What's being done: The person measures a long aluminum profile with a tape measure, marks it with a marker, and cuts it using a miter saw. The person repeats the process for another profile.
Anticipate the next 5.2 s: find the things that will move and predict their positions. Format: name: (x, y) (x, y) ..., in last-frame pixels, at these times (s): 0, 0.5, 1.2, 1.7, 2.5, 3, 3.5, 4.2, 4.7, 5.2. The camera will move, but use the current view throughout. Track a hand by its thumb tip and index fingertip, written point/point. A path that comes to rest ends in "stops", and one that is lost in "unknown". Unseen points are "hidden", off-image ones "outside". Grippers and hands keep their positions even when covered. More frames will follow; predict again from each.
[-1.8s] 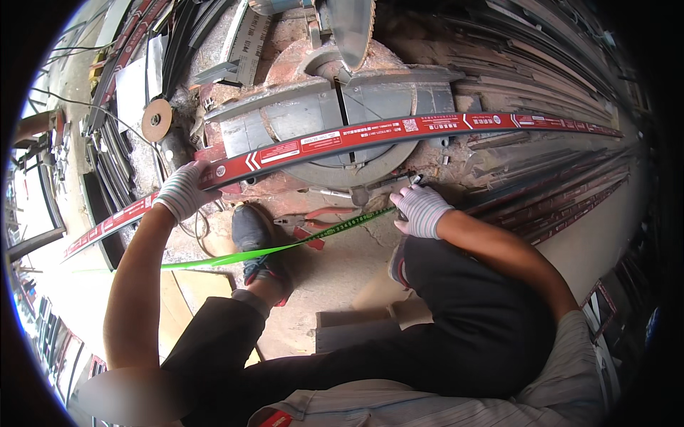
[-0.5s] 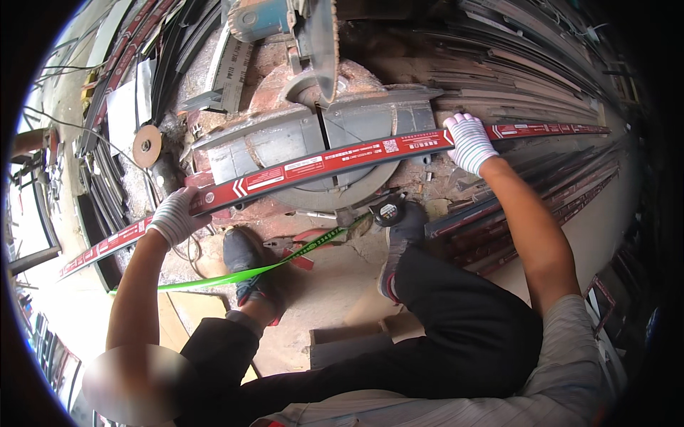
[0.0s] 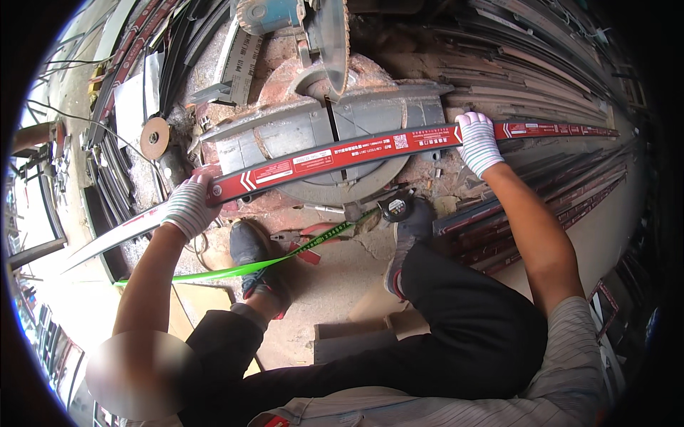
long aluminum profile with red film: (340, 155) (339, 158) (341, 159) (321, 147) (317, 131) (348, 122) (341, 119) (320, 130) (328, 123) (311, 117)
left hand: (216, 201)/(210, 182) (213, 194)/(206, 186) (215, 197)/(207, 187) (194, 183)/(191, 175) (190, 172)/(186, 164) (206, 167)/(197, 163) (198, 159)/(193, 156) (193, 173)/(188, 162) (200, 190)/(184, 151) (159, 252)/(148, 231)
right hand: (460, 144)/(458, 118) (457, 142)/(457, 116) (460, 147)/(461, 116) (464, 134)/(461, 106) (463, 120)/(461, 96) (477, 114)/(475, 95) (476, 119)/(473, 92) (463, 117)/(461, 96) (467, 119)/(465, 82) (470, 190)/(480, 165)

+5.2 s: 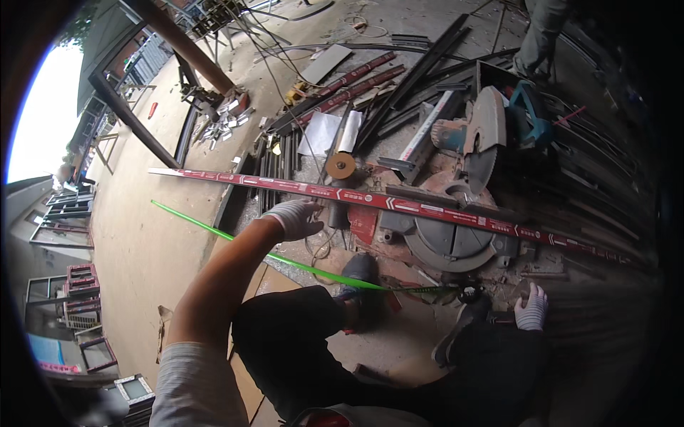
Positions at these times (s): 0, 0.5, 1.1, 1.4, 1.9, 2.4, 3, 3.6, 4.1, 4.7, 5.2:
window frame with white printed film: (144, 96) (144, 96) (144, 96) (144, 96) (144, 96) (144, 96) (144, 96) (144, 96) (150, 77) (177, 71) (189, 73)
left hand: (320, 227)/(318, 211) (247, 290)/(252, 284) (357, 341)/(356, 319) (380, 335)/(377, 316) (395, 297)/(390, 301) (210, 314)/(228, 325) (176, 415)/(189, 418) (102, 289)/(110, 293) (91, 262)/(96, 265) (86, 226)/(90, 229) (123, 150)/(130, 161)
right hand: (522, 301)/(534, 283) (513, 317)/(520, 308) (528, 348)/(530, 332) (527, 329)/(525, 316) (526, 309)/(523, 305) (229, 341)/(249, 340) (113, 165)/(124, 168) (123, 61)/(135, 60) (126, 65)/(140, 55) (134, 52)/(144, 47) (138, 33)/(145, 39)

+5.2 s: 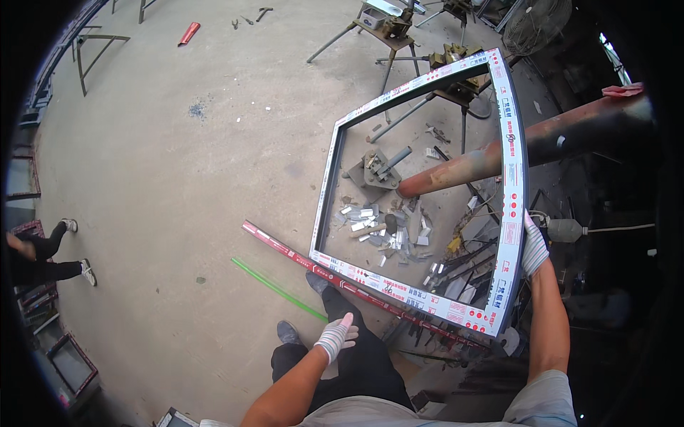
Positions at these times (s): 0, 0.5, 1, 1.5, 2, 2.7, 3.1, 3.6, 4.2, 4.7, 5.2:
long aluminum profile with red film: (369, 298) (369, 298) (369, 298) (369, 298) (369, 298) (321, 266) (315, 258) (301, 249) stops
window frame with white printed film: (427, 192) (429, 195) (442, 167) stops
left hand: (350, 314)/(350, 321) (391, 275)/(393, 281) (404, 226)/(407, 235) (279, 288)/(280, 290) (246, 237)/(241, 231) (251, 230)/(249, 223) stops
right hand: (526, 208)/(509, 212) (525, 191)/(505, 204) (530, 146)/(517, 151) (528, 273)/(517, 275) (301, 295)/(301, 282) (291, 292)/(288, 284) (277, 252)/(281, 234) (268, 244)/(273, 231) stops

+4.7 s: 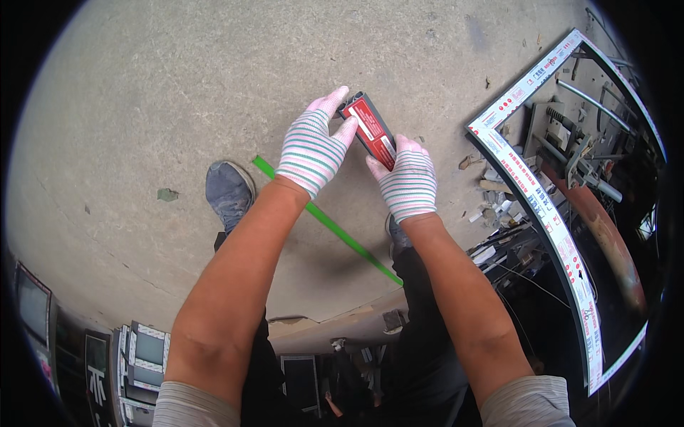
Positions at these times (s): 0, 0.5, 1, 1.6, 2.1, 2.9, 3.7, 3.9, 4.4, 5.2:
long aluminum profile with red film: (379, 144) (378, 142) (376, 142) (453, 259) stops
left hand: (350, 120)/(343, 90) (353, 120)/(351, 93) (352, 119)/(350, 93) (184, 255)/(183, 241) (84, 341)/(89, 320) outside outside/(308, 426) outside/(335, 425) (381, 408)/(379, 402) (413, 383)/(415, 375)
right hand: (372, 163)/(397, 138) (370, 160)/(394, 137) (369, 160)/(394, 137) (449, 276)/(459, 271) (435, 416)/(422, 411) (307, 417)/(298, 409) (283, 408)/(275, 405) (302, 407)/(297, 405) (332, 403)/(325, 397) (383, 392)/(378, 390)

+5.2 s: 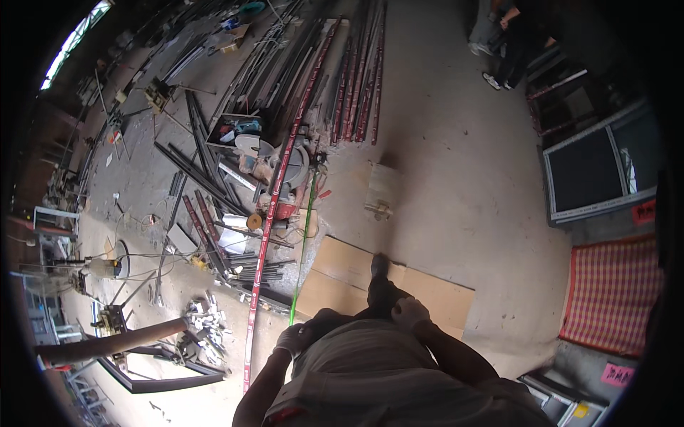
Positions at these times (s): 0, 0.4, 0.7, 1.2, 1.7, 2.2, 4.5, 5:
left hand: (311, 328)/(306, 326) (320, 285)/(314, 282) (313, 254)/(310, 252) (308, 226)/(304, 228) (336, 187)/(330, 199) (366, 154)/(369, 166) (278, 204)/(274, 205) (277, 204)/(274, 205)
right hand: (394, 308)/(401, 307) (402, 275)/(409, 269) (387, 234)/(395, 233) (359, 168)/(371, 161) (370, 123)/(376, 121) (377, 91)/(385, 93) unknown

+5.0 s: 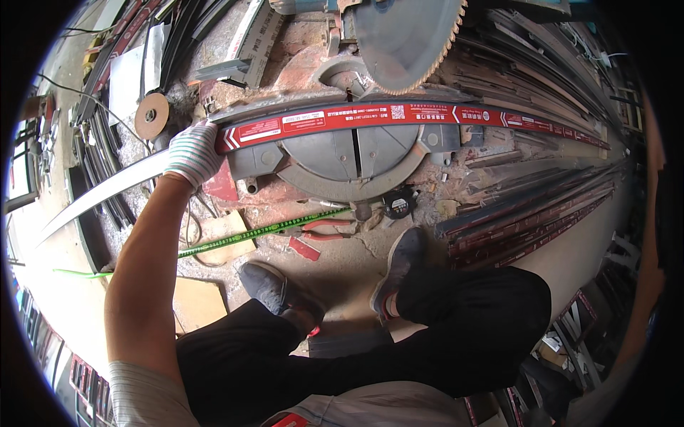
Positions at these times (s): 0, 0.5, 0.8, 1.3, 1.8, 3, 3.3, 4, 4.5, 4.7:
miter saw with teal handle: hidden hidden (387, 114) (381, 134) (378, 136) (379, 137) (382, 137) stops

